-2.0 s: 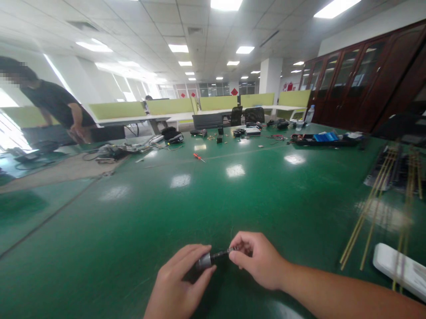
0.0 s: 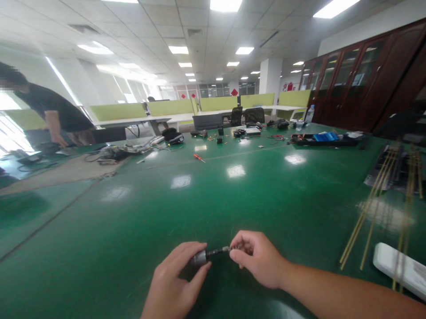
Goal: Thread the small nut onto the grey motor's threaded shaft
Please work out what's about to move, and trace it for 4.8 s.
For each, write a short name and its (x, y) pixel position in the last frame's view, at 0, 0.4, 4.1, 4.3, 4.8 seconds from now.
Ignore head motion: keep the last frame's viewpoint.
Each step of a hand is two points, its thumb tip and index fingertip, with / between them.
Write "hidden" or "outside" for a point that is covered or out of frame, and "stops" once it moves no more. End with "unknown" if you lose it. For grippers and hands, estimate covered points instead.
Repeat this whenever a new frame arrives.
grey motor with threaded shaft: (200, 258) (194, 250) hidden hidden hidden
grey motor with threaded shaft: hidden hidden hidden (201, 248) (211, 263)
left hand: (205, 262)/(206, 250) (202, 253)/(197, 242) unknown
right hand: (229, 255)/(232, 254) (232, 239)/(235, 256) (226, 279)/(222, 272) (234, 259)/(227, 239) (230, 272)/(224, 247)

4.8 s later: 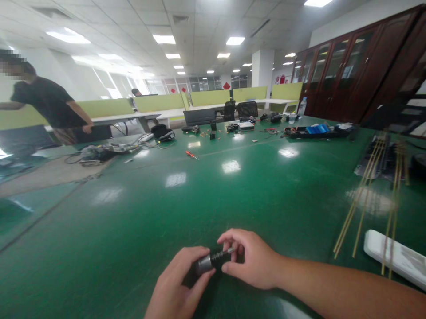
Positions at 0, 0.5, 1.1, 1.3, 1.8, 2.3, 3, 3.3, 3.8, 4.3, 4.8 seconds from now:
right hand: (226, 272)/(219, 246) (226, 273)/(220, 261) (223, 272)/(220, 265) stops

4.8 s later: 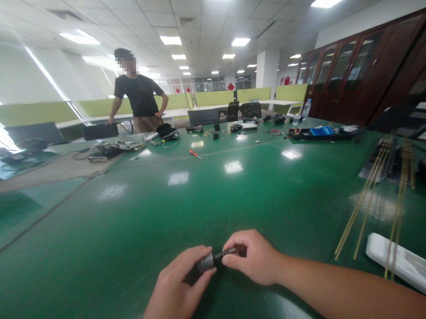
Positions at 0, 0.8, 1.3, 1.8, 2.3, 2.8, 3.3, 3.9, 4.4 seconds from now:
grey motor with threaded shaft: (207, 263) (207, 263) (205, 263) (204, 263) (203, 262) (202, 261) (200, 262) (198, 262) (195, 261)
left hand: (211, 267)/(211, 255) (210, 270)/(210, 257) (209, 268)/(209, 255) (207, 266)/(208, 254) (207, 267)/(207, 254) (206, 266)/(207, 252) (203, 268)/(205, 253) (202, 266)/(203, 254) (198, 266)/(200, 252)

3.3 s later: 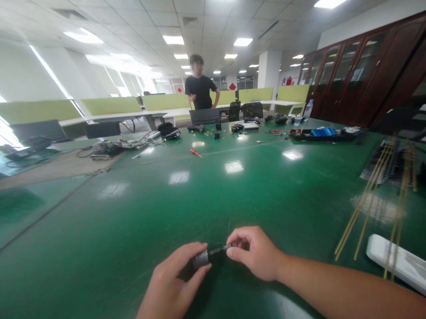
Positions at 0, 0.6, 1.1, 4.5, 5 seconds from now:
right hand: (228, 254)/(227, 254) (229, 253)/(228, 253) (229, 252)/(228, 253) (225, 275)/(222, 280) (224, 279)/(221, 282)

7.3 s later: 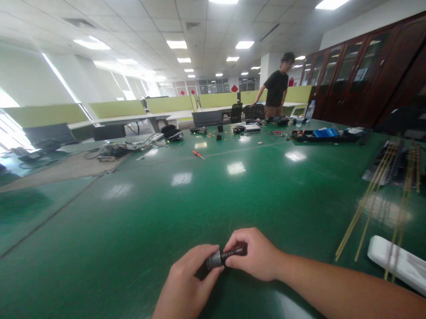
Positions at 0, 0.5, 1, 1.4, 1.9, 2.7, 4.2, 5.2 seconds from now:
grey motor with threaded shaft: (214, 261) (213, 261) (213, 260) (213, 260) (212, 261) (210, 260) (206, 258) (204, 258)
right hand: (227, 264)/(225, 258) (228, 263)/(226, 258) (225, 265)/(227, 259) (226, 265)/(227, 258) (226, 264)/(228, 257) (227, 261)/(229, 256) (228, 257)/(230, 252) (228, 254)/(232, 250)

